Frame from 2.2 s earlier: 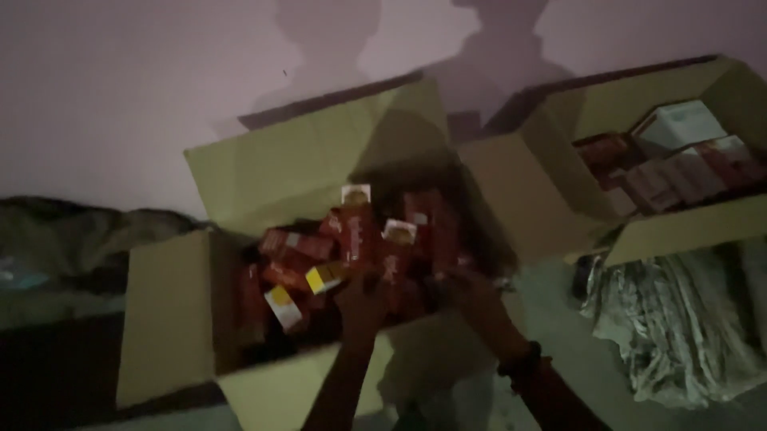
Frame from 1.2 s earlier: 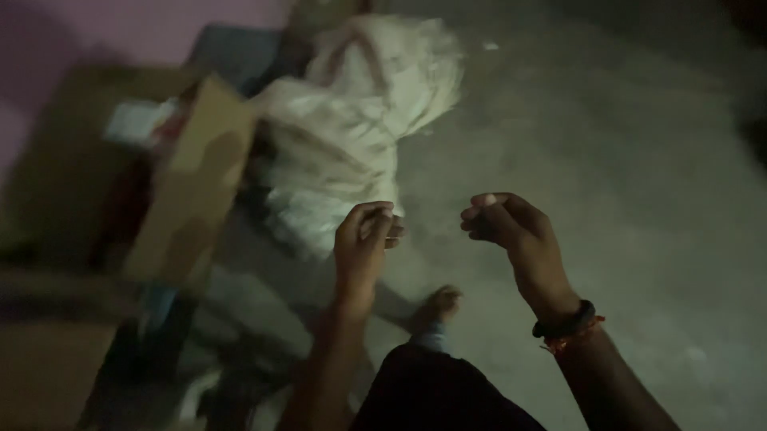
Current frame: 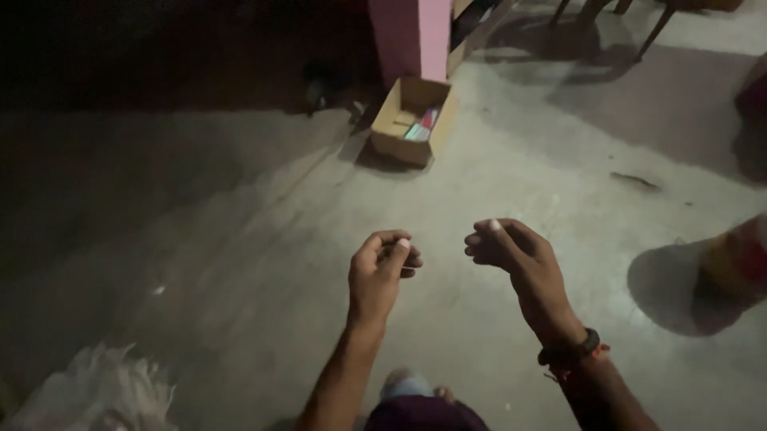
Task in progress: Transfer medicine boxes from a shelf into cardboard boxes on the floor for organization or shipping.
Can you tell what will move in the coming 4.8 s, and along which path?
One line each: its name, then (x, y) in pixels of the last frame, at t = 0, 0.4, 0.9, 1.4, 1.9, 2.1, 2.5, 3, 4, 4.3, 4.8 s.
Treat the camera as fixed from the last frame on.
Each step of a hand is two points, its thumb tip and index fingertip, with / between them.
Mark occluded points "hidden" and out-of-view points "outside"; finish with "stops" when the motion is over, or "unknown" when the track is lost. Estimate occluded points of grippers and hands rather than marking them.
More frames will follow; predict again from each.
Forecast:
left hand: (403, 241)/(408, 238) (502, 126)/(505, 127) (608, 12)/(609, 13) outside outside outside outside outside outside outside outside
right hand: (493, 225)/(476, 228) (600, 111)/(573, 124) (690, 2)/(662, 19) outside outside outside outside outside outside outside outside

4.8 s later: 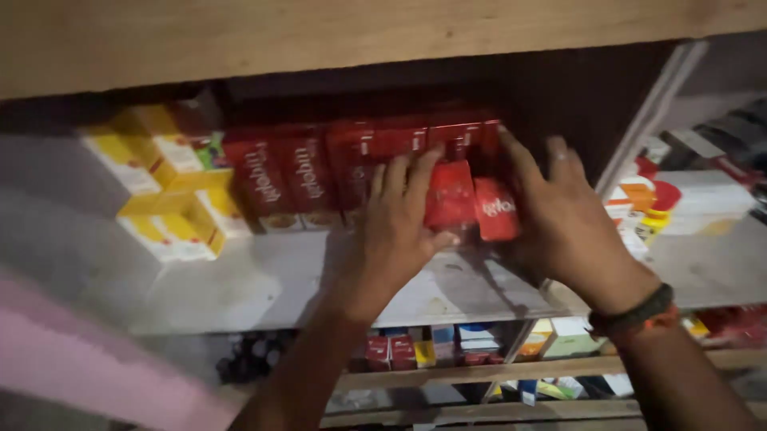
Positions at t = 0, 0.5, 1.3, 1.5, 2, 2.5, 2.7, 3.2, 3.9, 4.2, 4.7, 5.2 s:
red Iglobin syrup box: (448, 199) (334, 266) outside outside outside hidden hidden hidden hidden hidden hidden hidden
red Iglobin syrup box: (496, 212) (451, 234) outside outside outside hidden hidden hidden hidden hidden hidden hidden
left hand: (453, 234)/(438, 160) (331, 291)/(263, 235) outside outside unknown
right hand: (503, 241)/(506, 136) (422, 291)/(426, 195) outside outside unknown

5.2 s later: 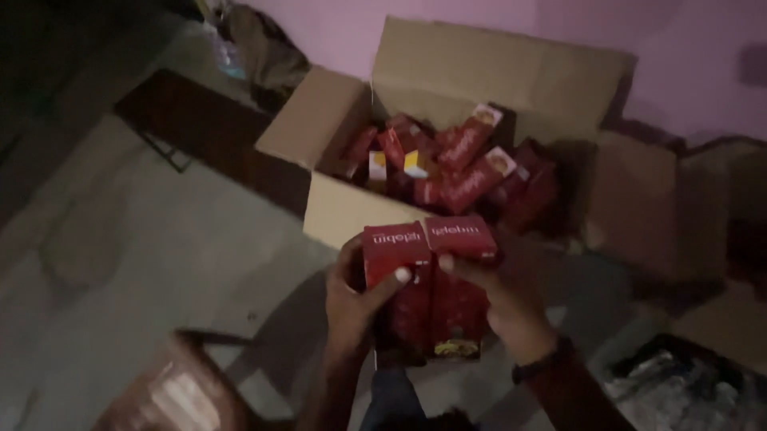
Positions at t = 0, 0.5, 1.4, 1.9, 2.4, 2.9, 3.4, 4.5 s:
red Iglobin syrup box: (399, 293) (349, 197) (401, 137) (442, 68) (442, 68) hidden hidden hidden
red Iglobin syrup box: (460, 287) (479, 196) (439, 161) (470, 88) (470, 88) hidden hidden hidden
left hand: (403, 273)/(379, 236) (335, 170)/(330, 160) (414, 180)/(411, 172) (400, 129)/(401, 134) (340, 146)/(340, 149) (114, 350)/(120, 346) outside unknown
right hand: (444, 259)/(452, 223) (484, 170)/(489, 153) (456, 161)/(459, 156) (473, 100)/(460, 113) (422, 72)/(409, 95) (129, 224)/(141, 249) outside unknown

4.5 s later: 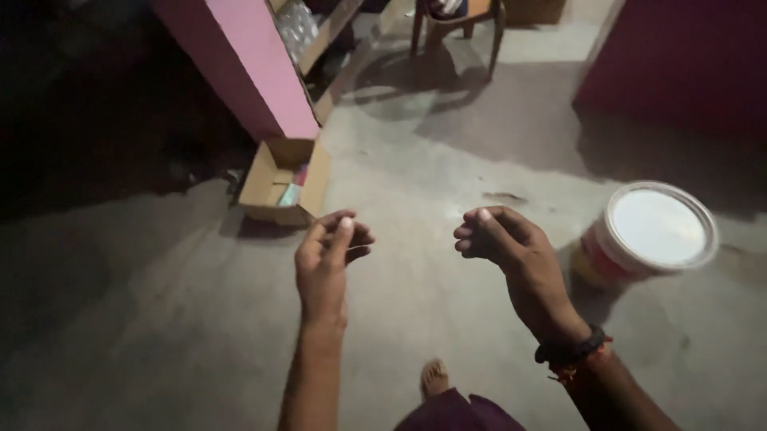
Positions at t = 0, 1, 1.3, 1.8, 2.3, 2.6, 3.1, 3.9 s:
left hand: (346, 218)/(352, 212) (314, 8)/(318, 12) outside outside outside outside outside outside
right hand: (486, 213)/(467, 218) outside outside outside outside outside outside outside

